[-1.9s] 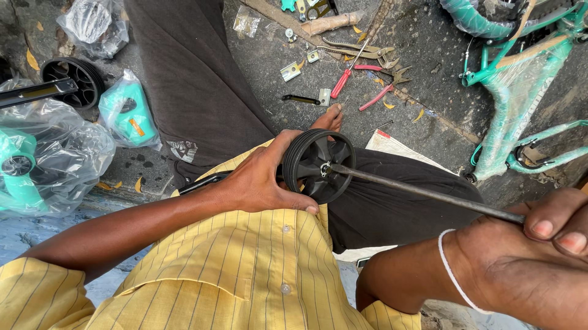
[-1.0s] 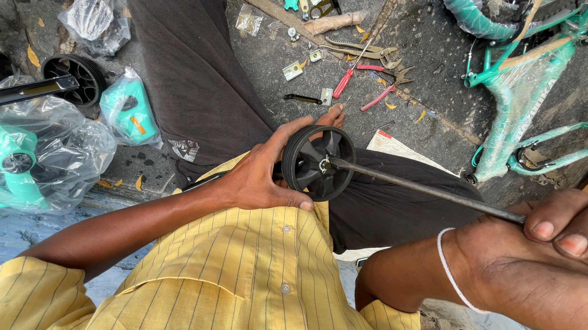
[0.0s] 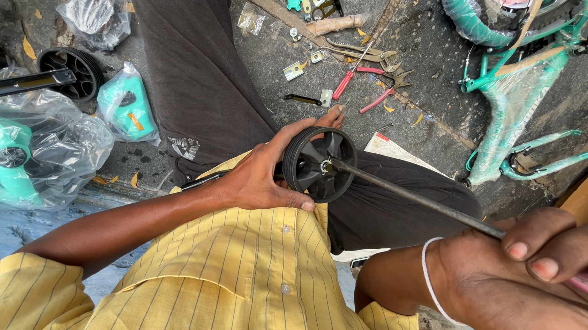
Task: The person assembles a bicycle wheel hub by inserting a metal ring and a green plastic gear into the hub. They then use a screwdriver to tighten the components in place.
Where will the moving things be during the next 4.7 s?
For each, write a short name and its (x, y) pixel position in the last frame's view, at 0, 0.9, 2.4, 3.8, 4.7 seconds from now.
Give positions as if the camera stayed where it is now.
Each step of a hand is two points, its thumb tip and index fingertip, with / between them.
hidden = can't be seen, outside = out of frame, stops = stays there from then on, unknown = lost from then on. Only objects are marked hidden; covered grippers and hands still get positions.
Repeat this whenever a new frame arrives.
black training wheel with bracket: (322, 165) (321, 178) (318, 164) (320, 161) (320, 159)
long pink-handled screwdriver: (470, 222) (459, 229) (426, 245) (476, 230) (467, 205)
left hand: (311, 213)/(310, 121) (304, 219)/(318, 136) (301, 207)/(309, 124) (311, 209)/(308, 119) (317, 206)/(307, 117)
right hand: outside/(561, 272) (587, 312)/(557, 295) (536, 319)/(512, 313) outside/(559, 280) outside/(545, 246)

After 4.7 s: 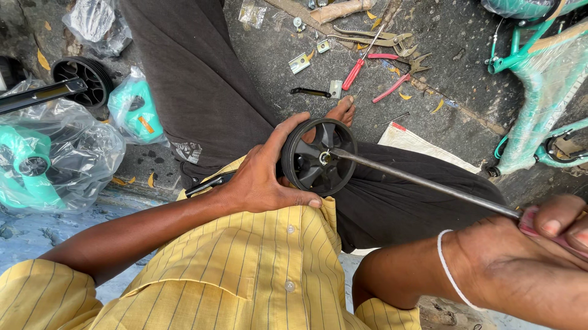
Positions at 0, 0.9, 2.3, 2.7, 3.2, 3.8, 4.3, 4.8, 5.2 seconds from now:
black training wheel with bracket: (321, 158) (316, 171) (299, 121) (290, 105) (291, 120) (298, 122) (300, 134) (304, 135) (301, 131)
long pink-handled screwdriver: (482, 203) (458, 181) (391, 54) (367, 5) (341, 40) stops
pink-handled combination pliers: (401, 70) (401, 70) (401, 70) (401, 70) (401, 76) (436, 7) (489, 14) (382, 156) (376, 162)
left hand: (318, 207)/(305, 114) (302, 217)/(313, 130) (304, 169)/(281, 90) (300, 150)/(268, 79) (280, 143)/(271, 85) (298, 172)/(276, 82) (288, 177)/(281, 92) (296, 184)/(289, 93) (303, 187)/(282, 83)
right hand: outside/(572, 248) outside/(574, 211) (344, 80)/(339, 69) (348, 69)/(362, 58) (399, 83)/(403, 87) (446, 20)/(443, 16) (495, 13)/(488, 7) (397, 196)/(390, 175) (404, 206)/(387, 173)

